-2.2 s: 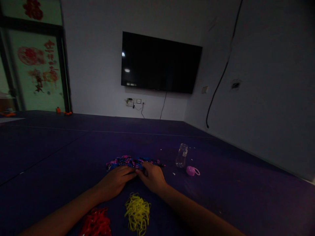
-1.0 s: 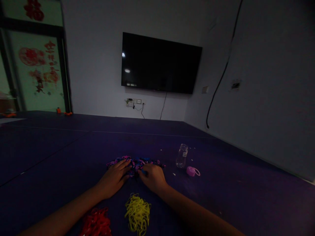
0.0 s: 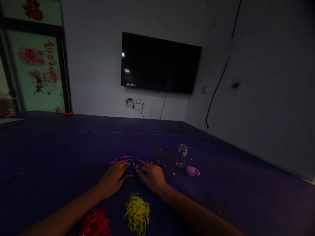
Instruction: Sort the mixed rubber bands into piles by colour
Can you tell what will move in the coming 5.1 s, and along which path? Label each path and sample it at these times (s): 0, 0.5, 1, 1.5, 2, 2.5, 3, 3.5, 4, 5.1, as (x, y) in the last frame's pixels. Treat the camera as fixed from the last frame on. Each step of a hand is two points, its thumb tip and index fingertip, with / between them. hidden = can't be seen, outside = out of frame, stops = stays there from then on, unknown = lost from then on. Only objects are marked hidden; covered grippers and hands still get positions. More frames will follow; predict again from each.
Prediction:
left hand: (126, 176)/(132, 167) (126, 177)/(137, 167) (126, 178)/(139, 166) (125, 178)/(140, 170) (126, 179)/(141, 170) (126, 181)/(142, 172) (126, 181)/(142, 174) (126, 182)/(142, 175) (127, 184)/(141, 178) (129, 184)/(141, 180)

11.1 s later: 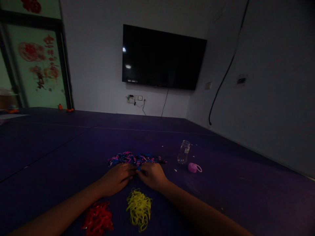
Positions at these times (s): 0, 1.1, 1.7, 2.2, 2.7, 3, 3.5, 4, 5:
left hand: (131, 178)/(140, 176) (132, 178)/(140, 177) (132, 178)/(140, 177) (132, 178)/(140, 176) (131, 178)/(140, 177) (131, 178)/(140, 176) (131, 176)/(140, 173) (128, 171)/(133, 167) (129, 173)/(133, 175)

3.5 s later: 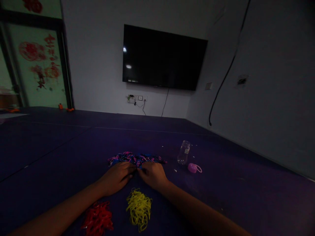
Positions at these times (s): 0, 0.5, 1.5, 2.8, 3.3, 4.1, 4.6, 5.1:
left hand: (130, 176)/(140, 173) (128, 171)/(133, 167) (129, 173)/(133, 175) (129, 172)/(134, 172) (128, 171)/(133, 168) (127, 170)/(133, 164) (127, 171)/(133, 166) (128, 172)/(134, 168)

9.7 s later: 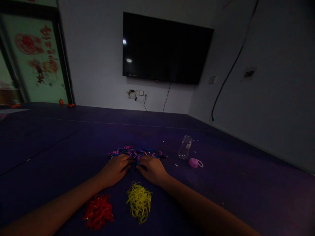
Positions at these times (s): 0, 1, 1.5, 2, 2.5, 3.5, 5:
small bunch of blue rubber bands: (138, 163) (138, 163) (138, 163) (137, 164) (139, 163) (143, 156) (145, 163)
right hand: (138, 168)/(140, 170) (137, 168)/(139, 169) (137, 168)/(140, 170) (137, 168)/(139, 170) (138, 167)/(140, 170) (144, 158)/(142, 161) (143, 164)/(145, 167)

